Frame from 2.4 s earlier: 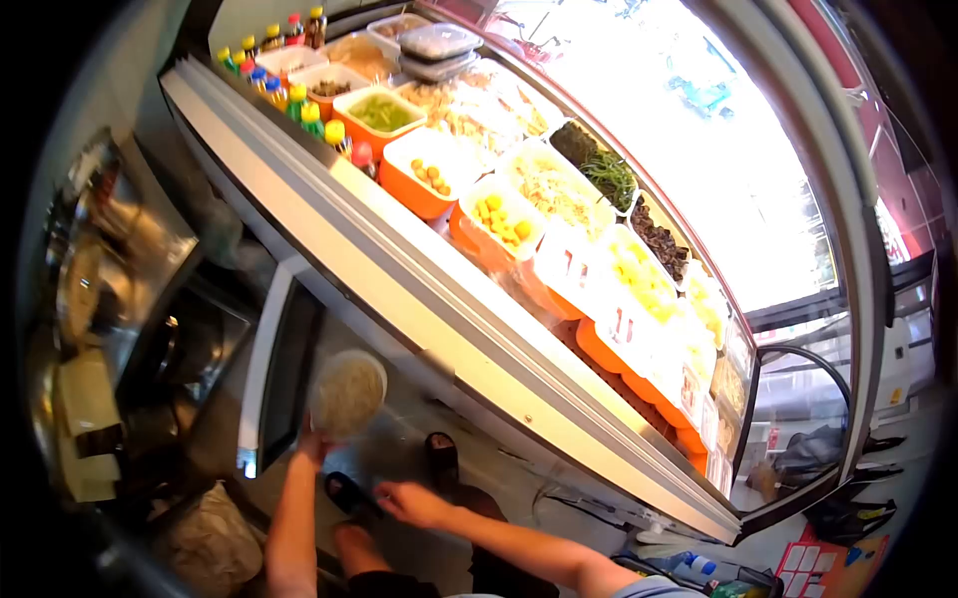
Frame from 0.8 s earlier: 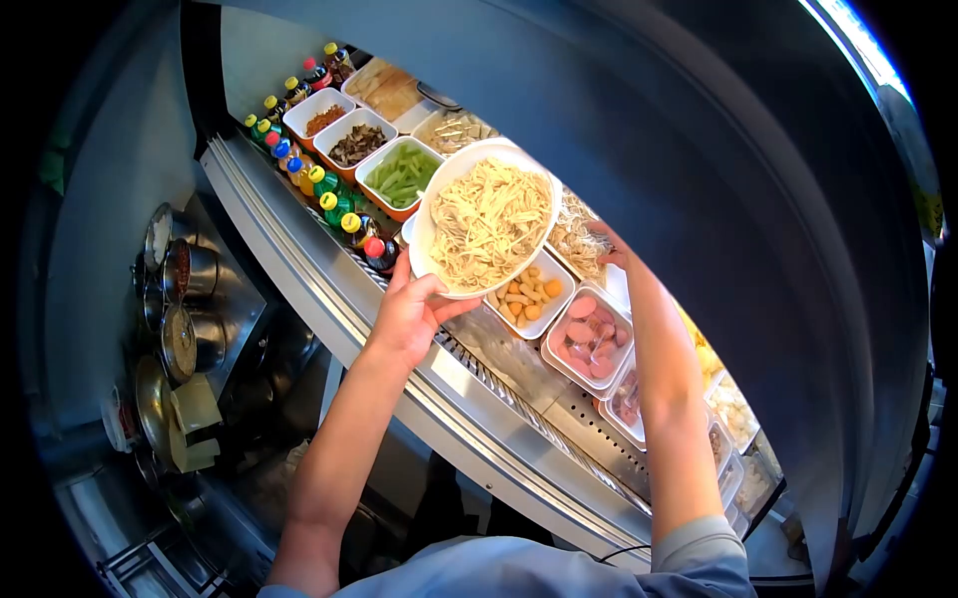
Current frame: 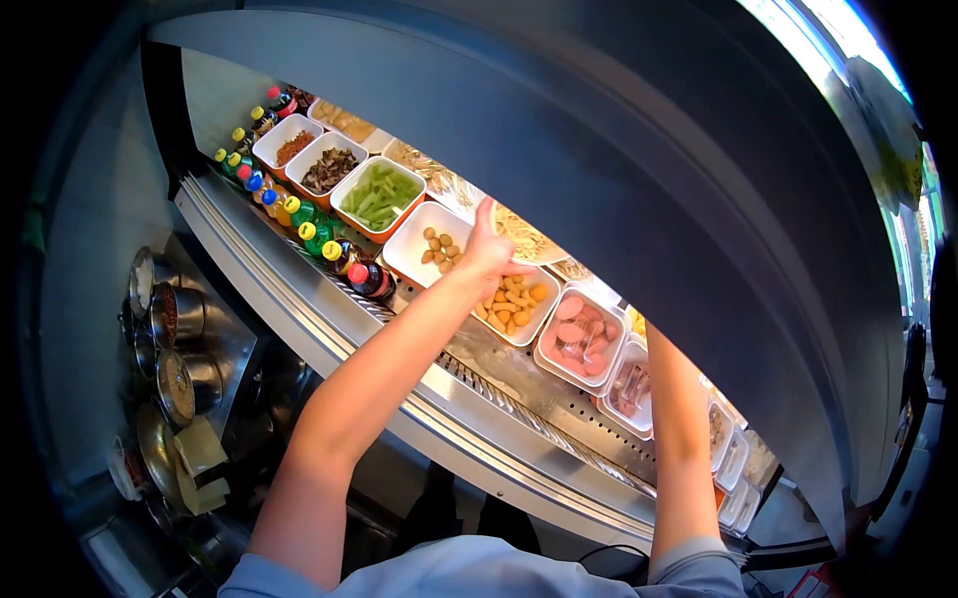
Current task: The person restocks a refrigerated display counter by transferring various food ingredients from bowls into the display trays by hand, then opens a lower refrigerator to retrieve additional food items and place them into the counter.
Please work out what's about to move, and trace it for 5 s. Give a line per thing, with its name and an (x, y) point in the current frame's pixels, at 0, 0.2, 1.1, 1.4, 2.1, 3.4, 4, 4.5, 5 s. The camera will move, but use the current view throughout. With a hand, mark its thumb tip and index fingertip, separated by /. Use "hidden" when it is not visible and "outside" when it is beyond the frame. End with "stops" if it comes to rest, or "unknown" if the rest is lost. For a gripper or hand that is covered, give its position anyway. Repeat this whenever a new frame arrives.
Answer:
white plastic colander bowl: (524, 236) (552, 238) (603, 229) (600, 202) (498, 197) (357, 254) stops
bunch of enoki mushrooms: (527, 239) (561, 243) (615, 246) (614, 250) (575, 238) (571, 228) (565, 233) stops
left hand: (512, 248)/(495, 199) (553, 247)/(559, 206) (581, 251)/(585, 199) (583, 229)/(595, 177) (481, 267)/(435, 214) (333, 333)/(293, 296) stops
right hand: (623, 235)/(634, 224) (628, 237)/(640, 225) (624, 246)/(632, 230) (616, 270)/(635, 251) (588, 248)/(613, 215) (603, 266)/(609, 239) (588, 224)/(606, 207) (562, 215)/(564, 198) (533, 227)/(529, 204)

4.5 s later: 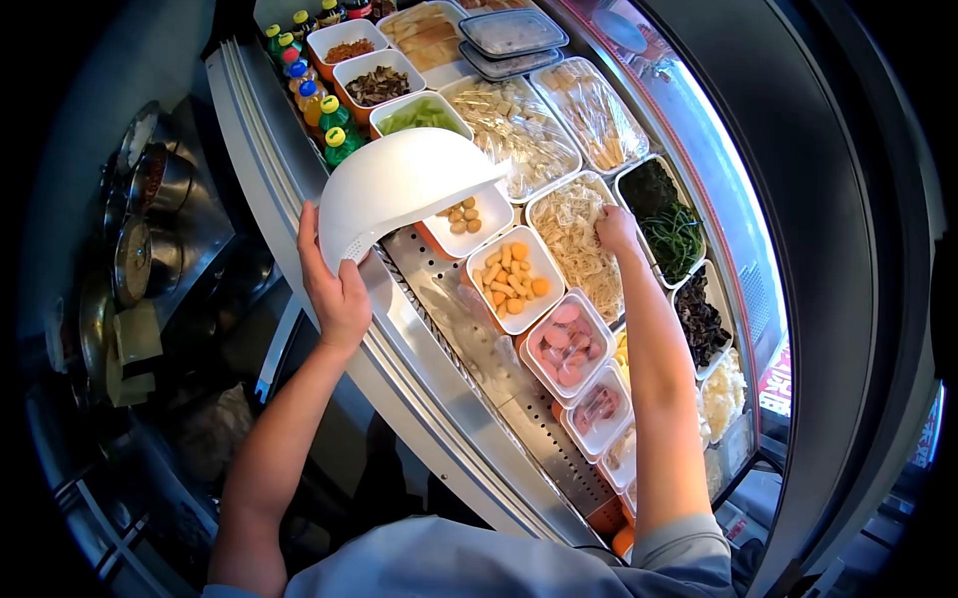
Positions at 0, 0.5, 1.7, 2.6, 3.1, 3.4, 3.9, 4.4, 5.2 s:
white plastic colander bowl: (404, 185) (389, 176) (427, 191) (427, 190) (418, 198) (418, 199) (427, 203) (416, 212) (380, 200)
right hand: (592, 224)/(598, 209) (563, 225)/(568, 201) (619, 300)/(636, 285) (662, 275)/(668, 273) (658, 243)/(661, 248) (667, 255)/(664, 256) (658, 275)/(662, 275) (654, 278)/(657, 275) (589, 180)/(589, 173)

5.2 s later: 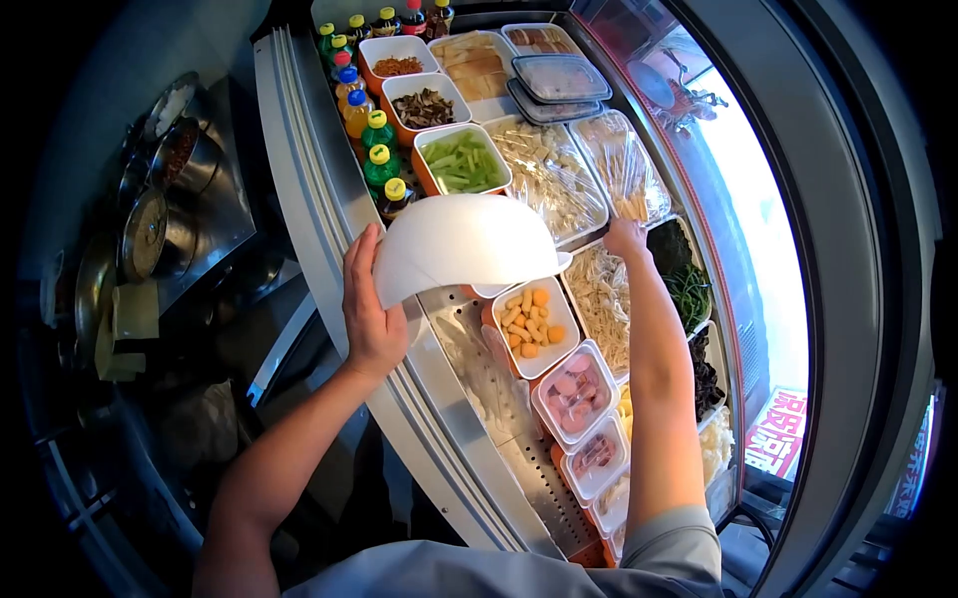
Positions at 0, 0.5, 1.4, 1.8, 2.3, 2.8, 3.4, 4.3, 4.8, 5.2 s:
white plastic colander bowl: (464, 245) (431, 229) outside outside outside outside hidden hidden hidden hidden
metal bowl of white food: hidden hidden hidden hidden hidden hidden hidden (484, 321) (482, 316) (446, 319)
left hand: (387, 286)/(370, 227) (380, 277)/(361, 220) (260, 590)/(259, 568) outside outside outside (385, 383)/(389, 378) (490, 328)/(490, 313) (460, 294)/(466, 287) unknown
right hand: (614, 235)/(613, 228) (618, 235)/(618, 224) (427, 486)/(423, 465) (248, 582)/(244, 567) outside (397, 539)/(393, 532) (363, 437)/(362, 431) (388, 432)/(394, 418) (382, 434)/(388, 419) unknown

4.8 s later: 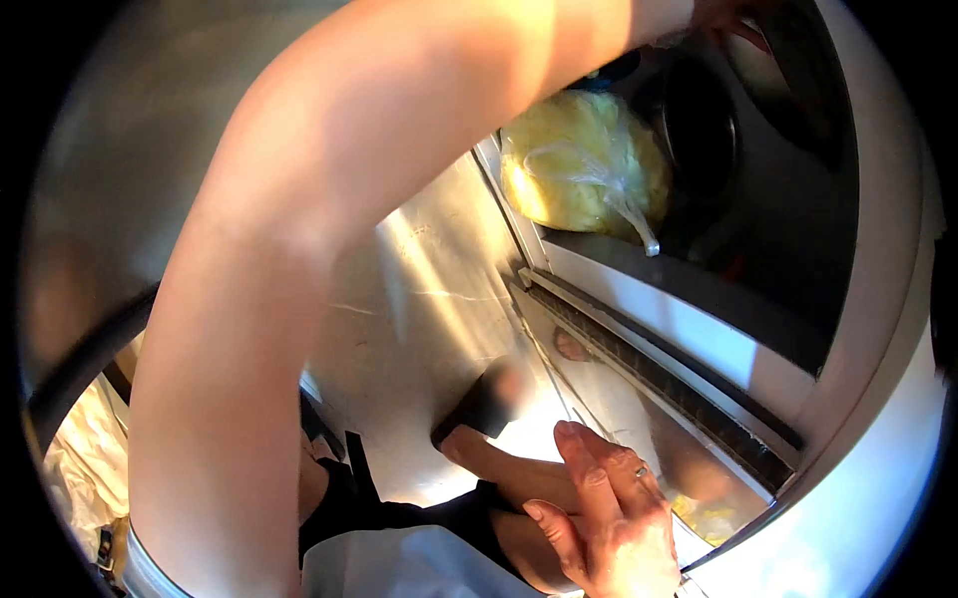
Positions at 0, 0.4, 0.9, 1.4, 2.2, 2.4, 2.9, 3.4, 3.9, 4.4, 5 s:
metal bowl of white food: (786, 82) (735, 48) outside hidden hidden hidden hidden hidden hidden hidden hidden

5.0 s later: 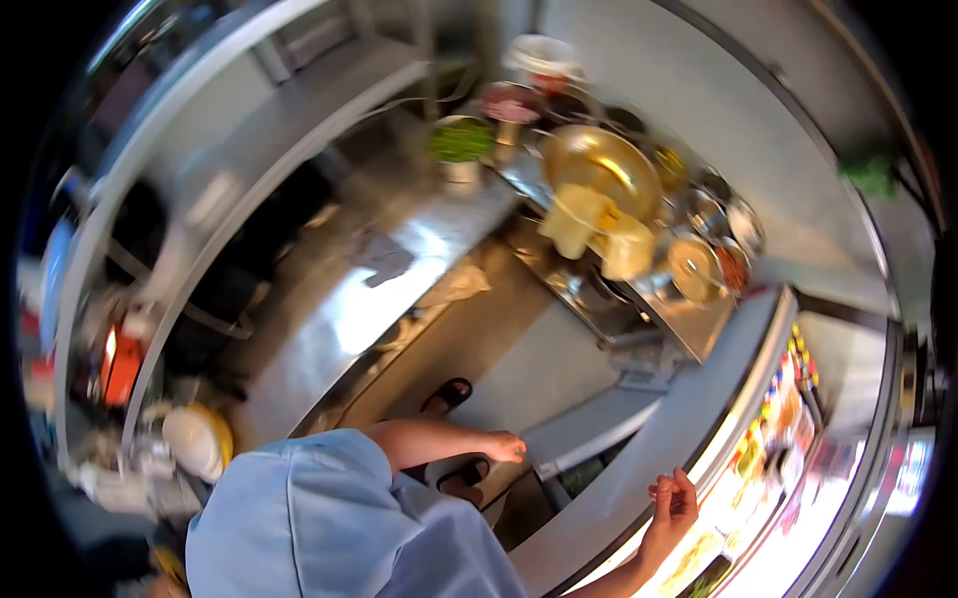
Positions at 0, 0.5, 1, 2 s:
white plastic colander bowl: (190, 441) (190, 441) (188, 428) (187, 567)
yellow plastic basket: (205, 441) (205, 441) (207, 434) (186, 555)
left hand: (520, 463)/(523, 450) (269, 480)/(275, 478) (190, 451)/(192, 454) (205, 584)/(205, 587)
right hand: (666, 482)/(674, 471) (528, 410)/(537, 391) (194, 418)/(205, 409) (135, 580)/(137, 578)

